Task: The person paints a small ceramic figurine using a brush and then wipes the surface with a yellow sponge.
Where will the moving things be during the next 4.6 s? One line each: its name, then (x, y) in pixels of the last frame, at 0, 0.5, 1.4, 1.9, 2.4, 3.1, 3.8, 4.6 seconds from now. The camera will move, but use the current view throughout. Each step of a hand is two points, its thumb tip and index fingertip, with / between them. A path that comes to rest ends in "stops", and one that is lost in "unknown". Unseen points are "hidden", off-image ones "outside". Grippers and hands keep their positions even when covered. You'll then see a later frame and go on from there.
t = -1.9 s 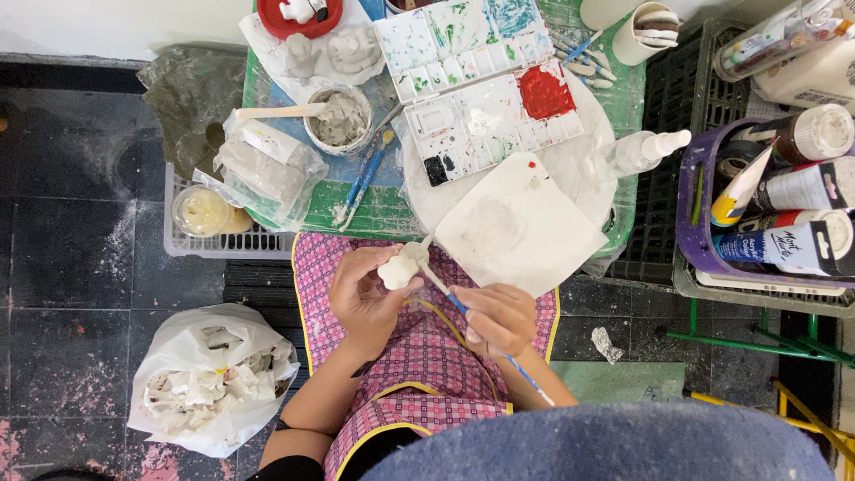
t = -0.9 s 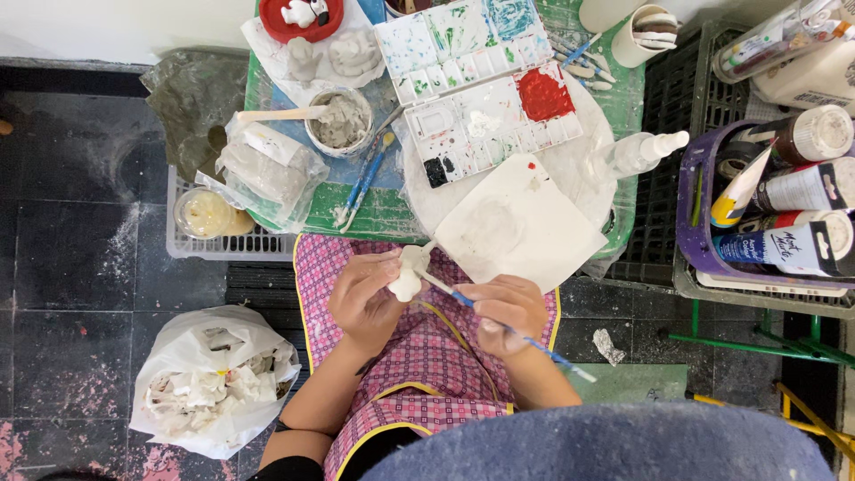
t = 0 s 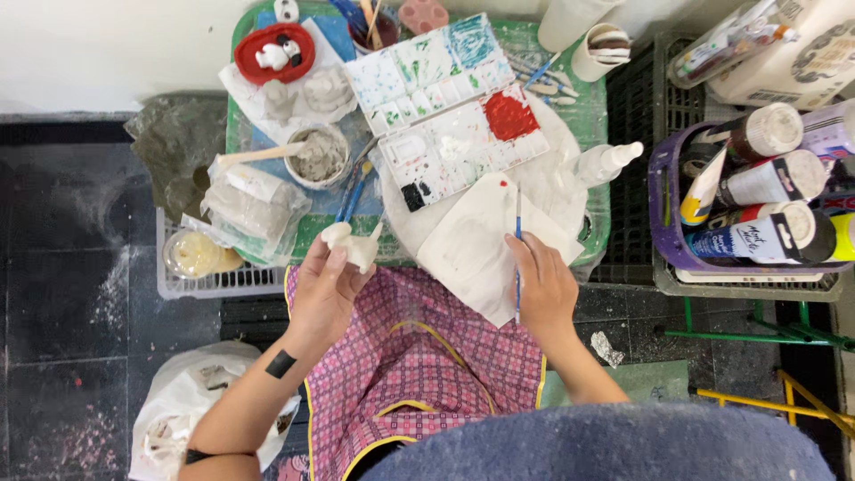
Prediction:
small white ceramic figurine: (353, 246) (364, 261) (440, 213) (448, 214) (428, 218) (385, 212) (394, 204) (411, 204)
blue-handled paintbrush: (518, 254) (484, 231) (484, 231) (484, 231) (540, 210) (561, 187) stops
round yellow sponge: hidden hidden hidden hidden hidden (456, 74) (509, 11) outside
white folding paint palette: (445, 111) (445, 111) (445, 111) (445, 111) (448, 114) (438, 130) stops
white paper towel with red spot: (492, 249) (492, 249) (492, 249) (492, 249) (534, 226) (566, 204) stops
round white turntable: (482, 180) (482, 180) (482, 180) (482, 180) (508, 166) (516, 170) stops
small clear spray bottle: (601, 164) (601, 164) (601, 164) (601, 164) (619, 134) (607, 97) stops
left hand: (340, 250)/(344, 231) (357, 269)/(355, 250) (435, 219)/(430, 200) (439, 217)/(434, 202) (422, 227)/(417, 204) (378, 221)/(373, 200) (387, 212)/(382, 192) (405, 210)/(399, 190)
right hand: (519, 267)/(512, 234) (513, 256)/(514, 235) (597, 127)/(595, 107) (539, 99)/(537, 84) (533, 43)/(511, 48) (475, 69)/(470, 83) (534, 14)/outside outside

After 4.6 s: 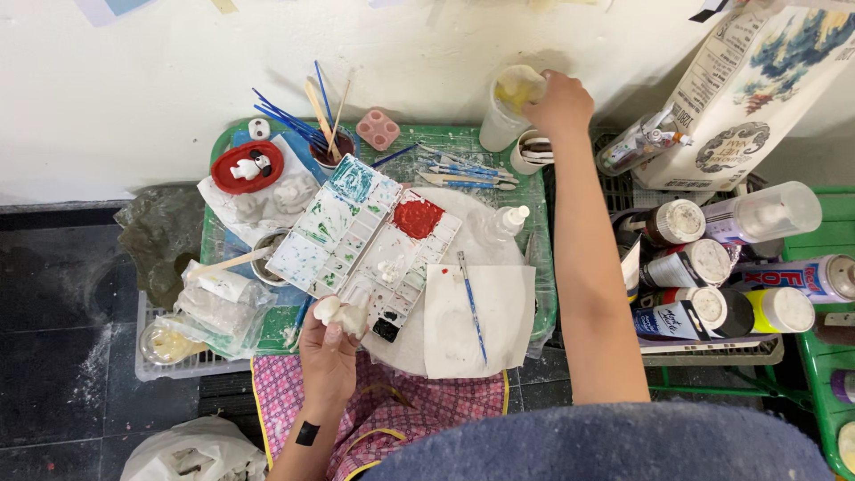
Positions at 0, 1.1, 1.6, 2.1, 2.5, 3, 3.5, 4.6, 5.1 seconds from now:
small white ceramic figurine: (342, 315) (321, 323) (319, 320) (319, 321) (325, 319) (338, 314) (347, 348) (319, 401) (333, 423)
round yellow sponge: (518, 91) (546, 54) (524, 76) (548, 70) (556, 95) (556, 103) (454, 348) (348, 425) (367, 435)
left hand: (335, 323)/(332, 302) (316, 331)/(310, 309) (314, 328)/(307, 306) (314, 329)/(308, 308) (318, 328)/(313, 307) (328, 320)/(331, 300) (338, 352)/(349, 324) (325, 411)/(321, 379) (346, 428)/(316, 416)
right hand: (529, 105)/(543, 72) (552, 34)/(538, 67) (534, 65)/(543, 48) (558, 53)/(573, 43) (558, 110)/(568, 65) (559, 104)/(569, 92) (448, 348)/(470, 334) (352, 431)/(354, 440) (364, 421)/(368, 434)

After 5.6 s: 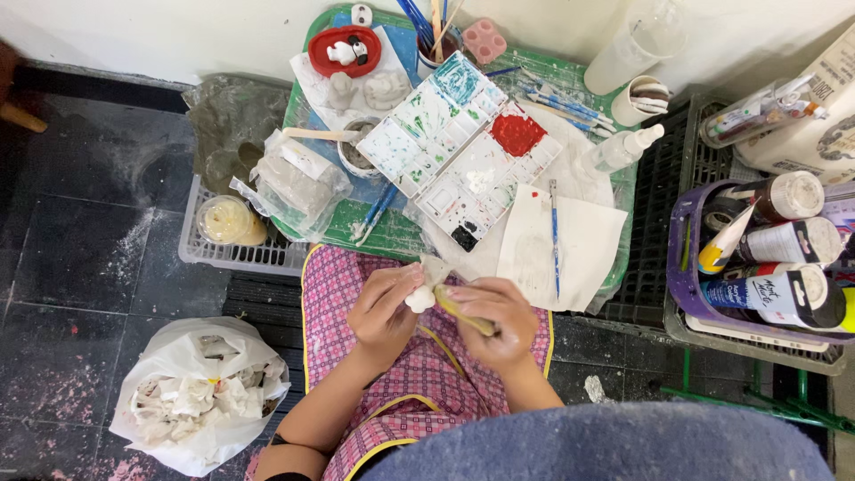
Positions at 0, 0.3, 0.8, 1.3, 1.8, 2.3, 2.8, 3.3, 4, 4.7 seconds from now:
round yellow sponge: (462, 310) (463, 309) (486, 294) (476, 298) (471, 318) (491, 310) (471, 313) (499, 323) (481, 299) (470, 310)
left hand: (425, 288)/(416, 274) (429, 289)/(411, 261) (426, 299)/(417, 253) (420, 293)/(441, 262) (415, 290)/(436, 259) (431, 303)/(416, 258) (417, 293)/(421, 287) (416, 294)/(423, 291) (427, 300)/(429, 258) (435, 328)/(436, 254)
right hand: (453, 298)/(465, 299) (457, 299)/(467, 300) (476, 286)/(493, 290) (469, 293)/(480, 297) (470, 314)/(478, 312) (481, 302)/(491, 306) (462, 309)/(473, 305) (487, 321)/(499, 319) (461, 312)/(488, 288) (460, 304)/(474, 301)

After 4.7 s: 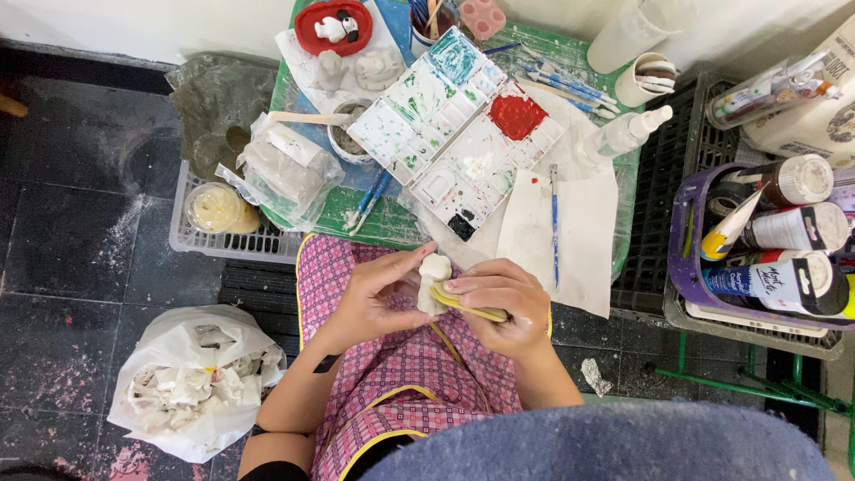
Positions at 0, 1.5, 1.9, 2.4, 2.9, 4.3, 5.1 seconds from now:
small white ceramic figurine: (433, 283) (416, 278) (425, 283) (429, 283) (431, 284) stops
round yellow sponge: (466, 303) (465, 296) (453, 292) (458, 292) (462, 290) (468, 285) (482, 299)
left hand: (431, 321)/(431, 245) (417, 306)/(407, 239) (423, 304)/(418, 252) (425, 303)/(424, 253) (427, 303)/(428, 253) (430, 320)/(440, 251) (431, 317)/(440, 252)

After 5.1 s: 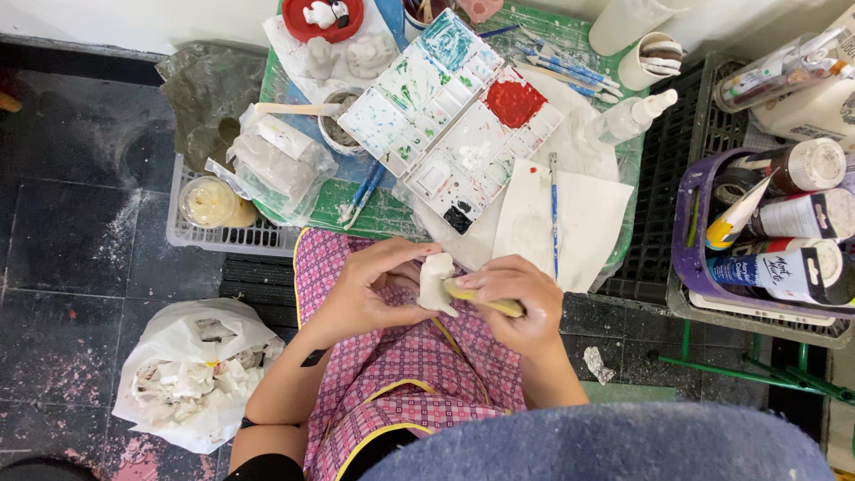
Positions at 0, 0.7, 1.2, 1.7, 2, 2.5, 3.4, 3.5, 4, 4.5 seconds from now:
small white ceramic figurine: (436, 283) (441, 285) (435, 284) (433, 279) (438, 276) (438, 267) (439, 267) (438, 266) (439, 262) (426, 254)
round yellow sponge: (482, 297) (459, 302) (471, 310) (481, 312) (477, 312) (501, 289) (486, 309) (489, 309) (485, 302) (460, 293)
left hand: (431, 315)/(438, 248) (430, 313)/(444, 259) (433, 314)/(436, 250) (429, 312)/(431, 245) (440, 292)/(424, 249) (436, 277)/(421, 252) (448, 296)/(430, 234) (447, 296)/(429, 233) (444, 300)/(431, 231) (433, 286)/(421, 221)
right hand: (466, 295)/(481, 293) (472, 302)/(466, 300) (464, 305)/(479, 309) (465, 310)/(486, 311) (461, 303)/(480, 307) (486, 290)/(504, 281) (463, 310)/(480, 324) (468, 310)/(484, 323) (464, 306)/(475, 316) (466, 293)/(473, 300)

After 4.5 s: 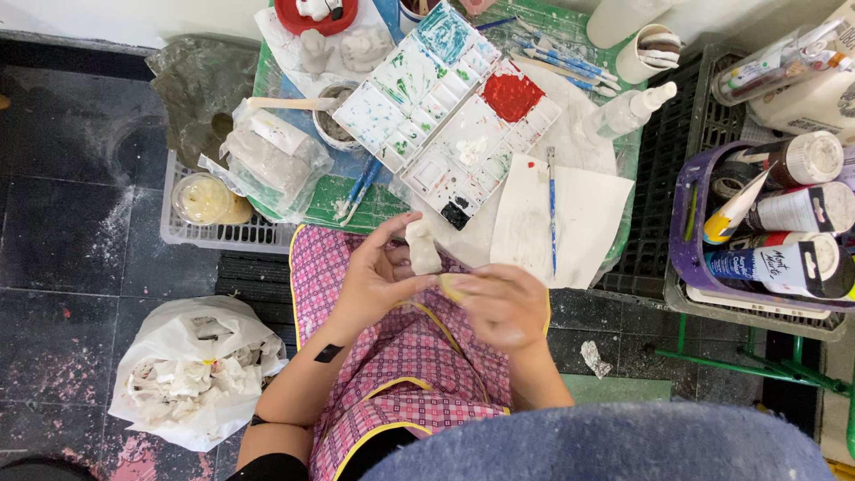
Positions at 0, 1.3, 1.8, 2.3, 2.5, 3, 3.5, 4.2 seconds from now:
small white ceramic figurine: (423, 249) (421, 268) (422, 267) (423, 262) (421, 261) (423, 260) (422, 250) (416, 244)
round yellow sponge: (458, 289) (480, 288) (469, 303) (463, 303) (478, 299) (482, 287) (446, 300) (446, 308)
left hand: (431, 281)/(418, 215) (407, 295)/(429, 233) (418, 304)/(420, 233) (421, 299)/(416, 231) (420, 294)/(410, 235) (429, 281)/(404, 240) (427, 273)/(401, 230) (426, 262)/(393, 232)
right hand: (464, 288)/(471, 295) (467, 281)/(490, 282) (457, 295)/(474, 294) (448, 291)/(463, 296) (466, 290)/(478, 294) (467, 279)/(482, 283) (447, 293)/(458, 299) (431, 305)/(443, 319)

